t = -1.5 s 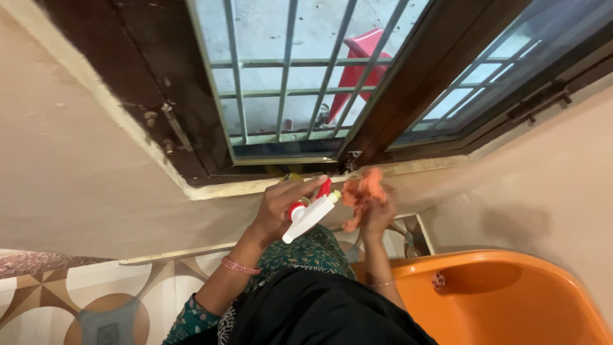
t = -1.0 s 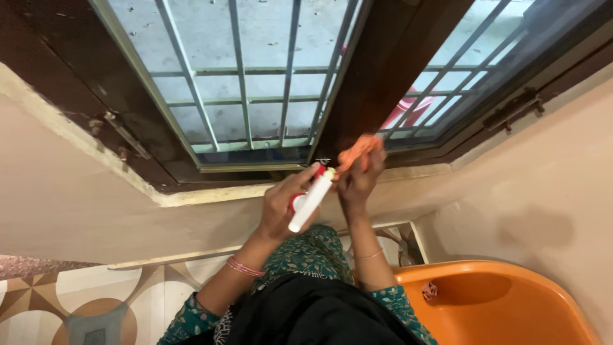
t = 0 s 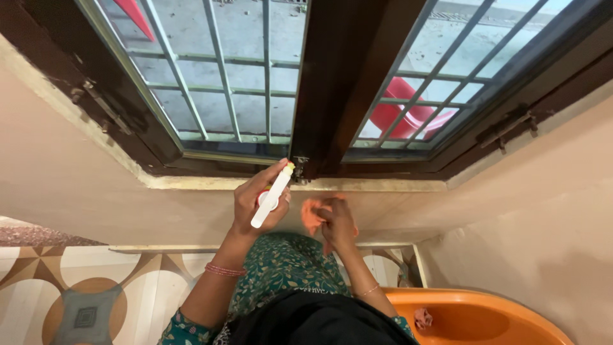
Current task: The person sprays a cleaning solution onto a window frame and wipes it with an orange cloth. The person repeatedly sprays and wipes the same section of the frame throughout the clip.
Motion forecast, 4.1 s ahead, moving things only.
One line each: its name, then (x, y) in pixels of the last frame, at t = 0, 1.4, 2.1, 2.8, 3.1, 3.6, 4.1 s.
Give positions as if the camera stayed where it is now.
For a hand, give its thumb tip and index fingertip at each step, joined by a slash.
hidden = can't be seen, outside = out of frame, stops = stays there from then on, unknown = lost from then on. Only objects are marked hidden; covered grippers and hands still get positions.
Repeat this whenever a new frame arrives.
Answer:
spray bottle with white and red trigger head: (270, 197) (272, 198) (323, 211) (341, 194) stops
orange cloth: (324, 218) (389, 139) (376, 139) (371, 148) (453, 110) (379, 135) (442, 136)
left hand: (286, 192)/(282, 159) (288, 191)/(286, 159) (338, 209)/(344, 174) (351, 196)/(359, 164) stops
right hand: (326, 220)/(316, 209) (388, 152)/(409, 129) (358, 152)/(366, 131) (348, 157)/(381, 140) (411, 121)/(461, 102) (352, 147)/(386, 128) (411, 134)/(457, 124)

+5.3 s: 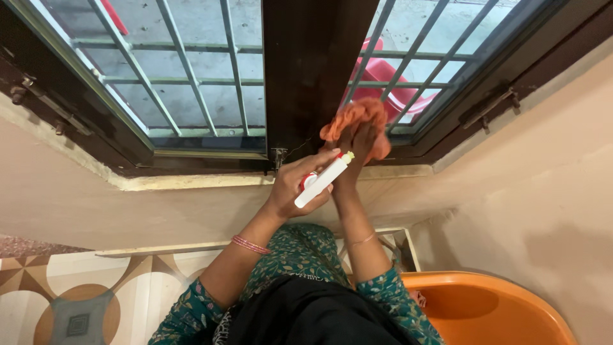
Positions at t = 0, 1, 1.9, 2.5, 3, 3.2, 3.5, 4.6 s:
orange cloth: (358, 124) (374, 111) (378, 114) (391, 137) (422, 99) (424, 122) (364, 134) (381, 103)
right hand: (336, 136)/(363, 117) (351, 121)/(373, 98) (356, 121)/(380, 99) (364, 139)/(387, 124) (397, 110)/(431, 83) (391, 127)/(422, 106) (338, 150)/(359, 130) (357, 120)/(379, 93)

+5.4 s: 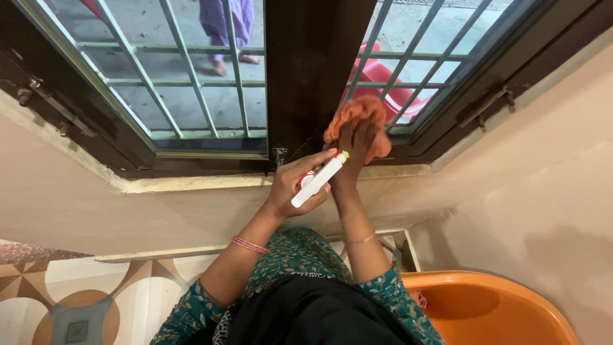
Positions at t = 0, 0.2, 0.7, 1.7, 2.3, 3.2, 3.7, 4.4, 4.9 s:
spray bottle with white and red trigger head: (314, 181) (316, 180) (315, 179) (315, 175) (316, 171) (314, 159) (315, 153) stops
orange cloth: (359, 123) (395, 96) (385, 135) (392, 132) (446, 93) (436, 86) (385, 105) (409, 125) (453, 64)
left hand: (326, 186)/(330, 150) (328, 185)/(333, 150) (328, 184)/(333, 148) (328, 183)/(331, 146) (330, 179)/(334, 144) (333, 164)/(333, 133) (334, 154)/(332, 128) stops
right hand: (338, 141)/(360, 115) (370, 113)/(401, 83) (347, 147)/(373, 125) (356, 138)/(388, 121) (408, 97)/(457, 68) (401, 108)/(428, 77) (363, 125)/(387, 99) (376, 133)/(405, 112) (403, 73)/(442, 44)

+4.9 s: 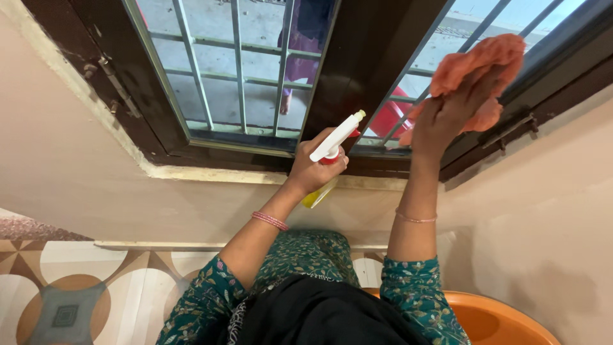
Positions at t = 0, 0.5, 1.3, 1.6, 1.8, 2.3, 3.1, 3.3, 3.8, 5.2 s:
spray bottle with white and red trigger head: (329, 152) (327, 152) (319, 149) (316, 149) (318, 148) (312, 149) stops
orange cloth: (472, 82) (388, 128) (394, 117) (475, 90) (448, 112) (405, 100) (428, 101) (454, 97) (374, 113) (450, 107)
left hand: (348, 158)/(348, 132) (345, 157)/(347, 130) (336, 154)/(337, 127) (334, 153)/(333, 126) (335, 151)/(333, 126) (330, 155)/(332, 128) (322, 153)/(323, 126) stops
right hand: (422, 87)/(464, 62) (379, 133)/(412, 117) (355, 115)/(387, 97) (412, 81)/(455, 64) (411, 101)/(453, 90) (377, 106)/(416, 94) (394, 102)/(439, 97) (439, 87)/(475, 89) (349, 112)/(388, 95) (412, 92)/(450, 79)

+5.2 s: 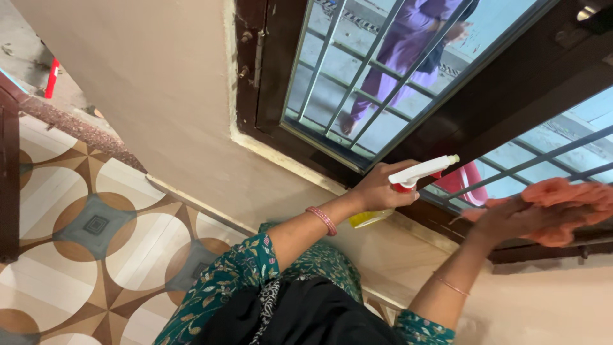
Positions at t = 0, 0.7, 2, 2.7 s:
spray bottle with white and red trigger head: (403, 184) (285, 174) (237, 147) (256, 150)
orange cloth: (560, 207) (511, 204) (390, 137) (367, 111)
left hand: (416, 195)/(431, 171) (304, 179)/(306, 152) (254, 154)/(266, 120) (262, 163)/(283, 132)
right hand: (523, 176)/(574, 182) (500, 191)/(546, 201) (360, 125)/(366, 119) (339, 114)/(356, 100)

